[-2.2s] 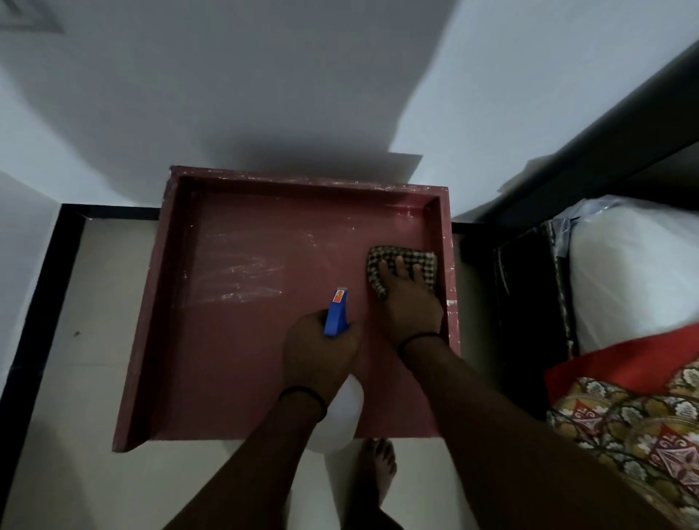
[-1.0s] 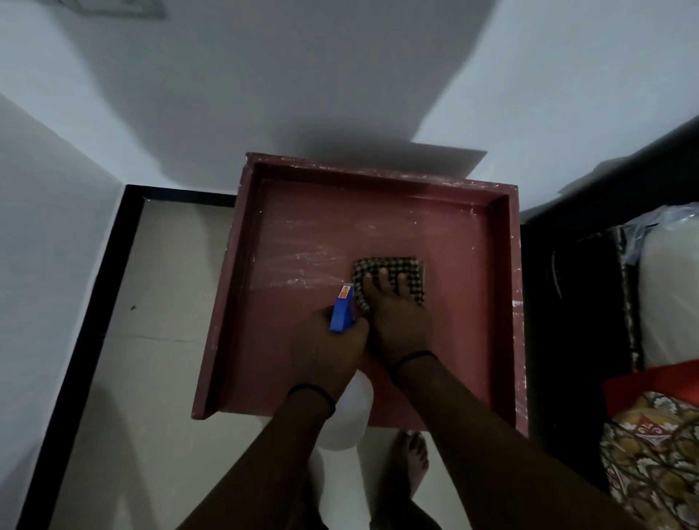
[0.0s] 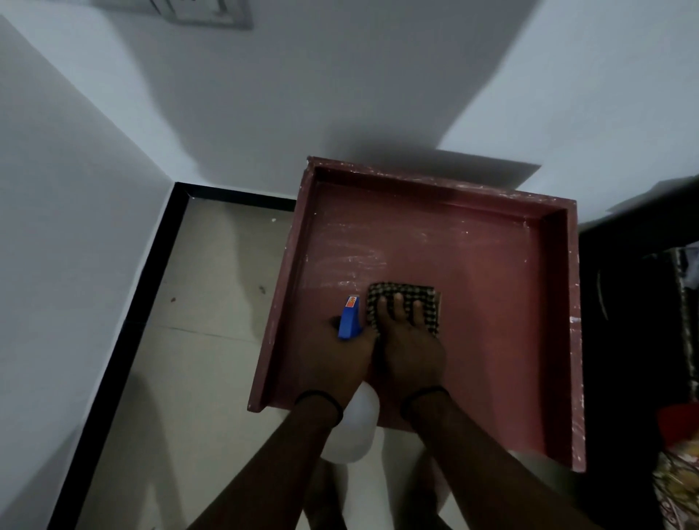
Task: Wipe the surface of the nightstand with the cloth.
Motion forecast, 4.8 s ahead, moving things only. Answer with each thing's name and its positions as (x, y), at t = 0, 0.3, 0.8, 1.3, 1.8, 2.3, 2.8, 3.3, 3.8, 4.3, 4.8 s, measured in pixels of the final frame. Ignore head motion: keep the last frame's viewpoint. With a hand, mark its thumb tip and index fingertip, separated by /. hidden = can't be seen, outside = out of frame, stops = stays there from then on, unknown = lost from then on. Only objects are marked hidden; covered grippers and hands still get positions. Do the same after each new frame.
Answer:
white spray bottle with blue nozzle: (348, 327) (343, 323) (324, 331) (311, 334) (292, 328) (287, 333) (288, 332) (294, 324) (314, 352) (398, 383) (524, 416)
checkered cloth: (403, 308) (389, 306) (376, 314) (360, 315) (345, 309) (335, 307) (334, 303) (332, 283) (360, 320) (483, 382) (588, 472)
left hand: (366, 323)/(361, 342) (362, 325)/(355, 342) (343, 329)/(337, 345) (331, 328)/(323, 348) (311, 319)/(304, 339) (307, 330)/(299, 343) (308, 327)/(302, 342) (314, 319)/(307, 334) (334, 349)/(325, 371) (418, 387)/(406, 410) (550, 431)/(534, 446)
right hand: (366, 332)/(381, 289) (359, 339)/(367, 293) (340, 356)/(356, 305) (324, 366)/(336, 308) (308, 352)/(319, 303) (304, 369)/(310, 314) (301, 335)/(305, 290) (305, 311)/(311, 272) (335, 337)/(335, 315) (484, 374)/(477, 359) (598, 475)/(577, 439)

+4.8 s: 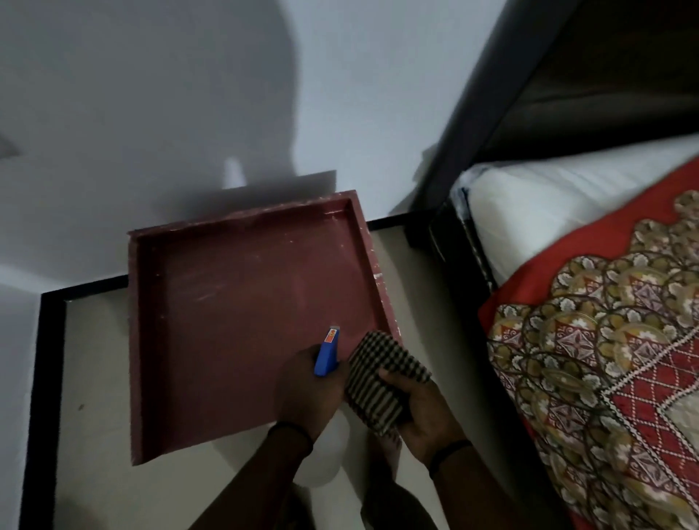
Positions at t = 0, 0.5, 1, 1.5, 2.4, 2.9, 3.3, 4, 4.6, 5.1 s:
white spray bottle with blue nozzle: (325, 362) (387, 400) (391, 396) (389, 374) (355, 377) (343, 376) (331, 371) (338, 369) (359, 350) (369, 326)
checkered cloth: (384, 380) (442, 437) (448, 425) (434, 404) (414, 366) (407, 345) (414, 359) (404, 335) (412, 358) (410, 334)
left hand: (348, 364)/(336, 380) (400, 409)/(382, 418) (401, 404)/(391, 417) (402, 370)/(387, 395) (367, 380)/(356, 395) (355, 377)/(342, 393) (342, 373)/(329, 388) (349, 371)/(337, 387) (370, 351)/(362, 368) (384, 320)/(377, 342)
right hand: (382, 378)/(381, 361) (440, 425)/(443, 413) (447, 410)/(458, 405) (436, 392)/(441, 381) (393, 394)/(389, 349) (386, 364)/(384, 340) (393, 389)/(395, 374) (378, 359)/(379, 337) (409, 396)/(398, 350) (397, 349)/(398, 321)

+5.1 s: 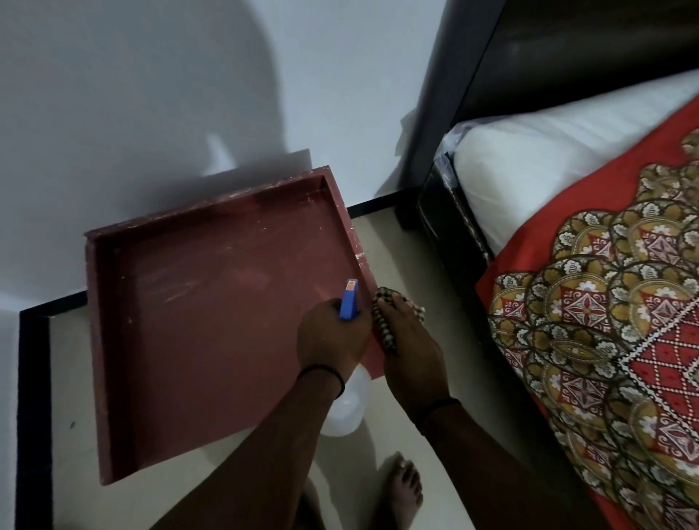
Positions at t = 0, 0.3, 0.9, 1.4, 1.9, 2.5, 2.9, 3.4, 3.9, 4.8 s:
white spray bottle with blue nozzle: (347, 308) (343, 304) (309, 316) (301, 327) (308, 318) (312, 320) (316, 302) (307, 267) (317, 256) (300, 245)
checkered cloth: (395, 314) (389, 310) (364, 244) (364, 252) (367, 252) (368, 258) (373, 293) (367, 275) (363, 271) (361, 241)
left hand: (364, 301)/(357, 325) (359, 299)/(354, 316) (324, 317)/(315, 335) (312, 327)/(302, 344) (322, 319)/(311, 337) (325, 316)/(316, 335) (329, 300)/(321, 315) (320, 270)/(312, 282) (330, 251)/(324, 265) (311, 247)/(307, 256)
right hand: (382, 331)/(382, 301) (373, 330)/(374, 301) (340, 268)/(337, 243) (341, 274)/(345, 255) (339, 282)/(340, 260) (341, 288)/(342, 267) (366, 324)/(357, 285) (366, 304)/(359, 272) (356, 292)/(354, 266) (344, 279)/(348, 247)

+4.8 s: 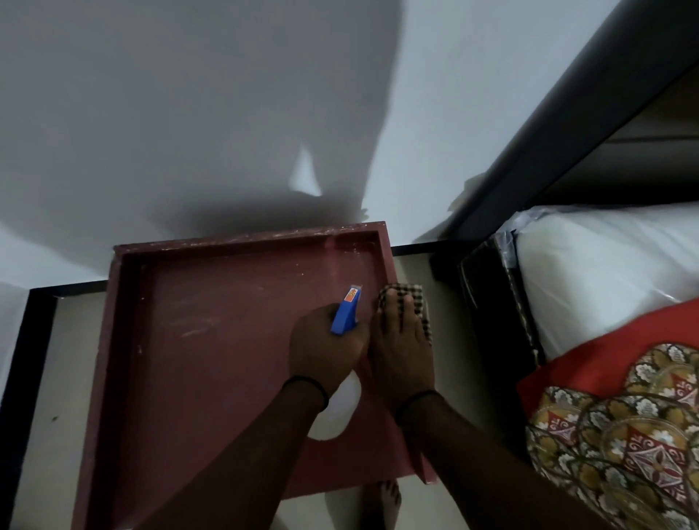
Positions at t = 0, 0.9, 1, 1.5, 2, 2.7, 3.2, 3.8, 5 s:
white spray bottle with blue nozzle: (344, 319) (332, 318) (331, 319) (298, 347) (264, 364) (177, 401) (136, 420) (129, 409) (94, 435)
checkered cloth: (403, 311) (398, 278) (400, 296) (356, 319) (357, 317) (333, 340) (255, 354) (257, 367) (183, 384)
left hand: (355, 322)/(351, 337) (346, 319)/(338, 333) (345, 319)/(336, 335) (315, 347)/(308, 362) (281, 362)/(271, 381) (193, 399)/(182, 418) (155, 414)/(141, 438) (152, 400)/(144, 424) (118, 425)/(103, 451)
right hand: (377, 349)/(387, 314) (379, 310)/(383, 276) (381, 335)/(385, 298) (332, 365)/(336, 331) (336, 333)/(351, 298) (298, 377)/(312, 335) (242, 392)/(236, 352) (240, 413)/(240, 355) (147, 456)/(152, 405)

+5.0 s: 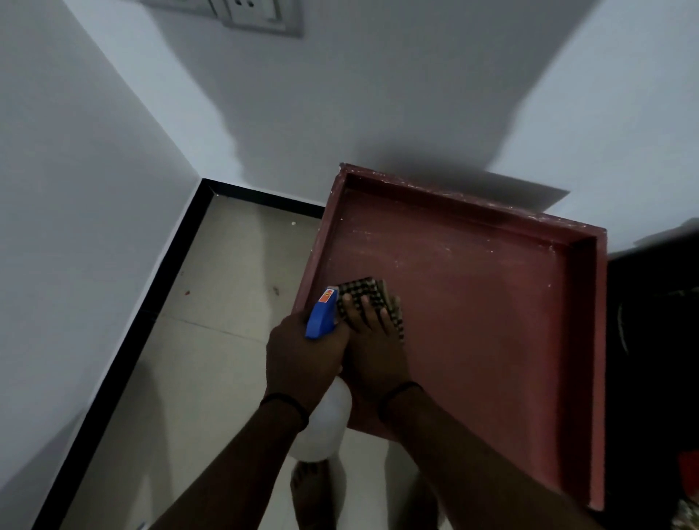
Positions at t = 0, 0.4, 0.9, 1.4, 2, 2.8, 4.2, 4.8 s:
white spray bottle with blue nozzle: (321, 321) (336, 315) (349, 315) (362, 321) (414, 323) (472, 317) (525, 289) (526, 288)
checkered cloth: (368, 309) (372, 300) (396, 311) (418, 324) (463, 296) (532, 328) (531, 346) (531, 338)
left hand: (336, 321)/(331, 338) (351, 318)/(347, 332) (364, 321)/(356, 336) (376, 325)/(368, 344) (426, 330)/(418, 345) (478, 329)/(476, 340) (531, 299)/(533, 313) (534, 294)/(531, 309)
right hand: (331, 357)/(331, 316) (334, 342)/(334, 302) (364, 346)/(364, 311) (392, 359)/(391, 320) (435, 310)/(440, 272) (502, 347)/(518, 303) (488, 361)/(507, 335) (485, 354)/(506, 328)

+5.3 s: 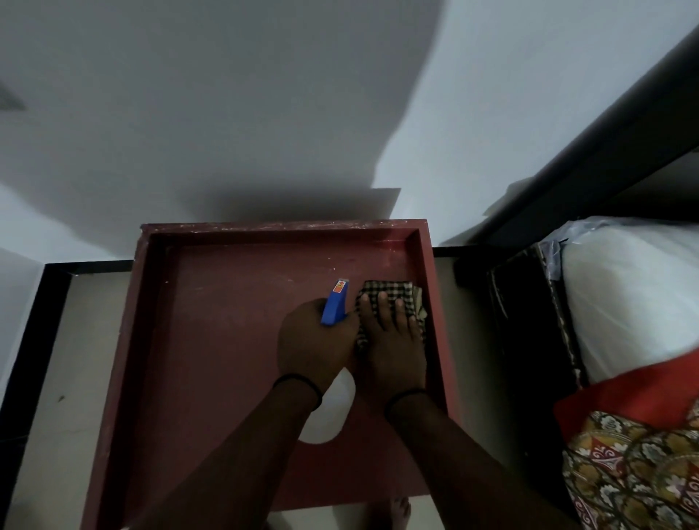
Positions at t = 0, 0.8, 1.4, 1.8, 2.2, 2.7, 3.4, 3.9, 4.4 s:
white spray bottle with blue nozzle: (333, 310) (326, 311) (303, 313) (295, 316) (281, 316) (257, 329) (197, 344) (171, 355) (139, 377)
checkered cloth: (391, 313) (384, 256) (368, 278) (360, 260) (352, 276) (340, 291) (338, 302) (319, 310) (267, 310)
left hand: (346, 312)/(339, 329) (339, 315)/(330, 331) (318, 316)/(310, 332) (311, 319)/(299, 337) (296, 319)/(287, 336) (274, 333)/(265, 349) (216, 343)/(204, 360) (184, 354)/(179, 371) (157, 371)/(148, 393)
right hand: (356, 334)/(368, 289) (362, 280)/(364, 244) (341, 304)/(344, 265) (334, 284)/(336, 249) (324, 298)/(325, 259) (314, 315)/(316, 274) (312, 326)/(319, 287) (293, 333)/(309, 293) (240, 336)/(243, 295)

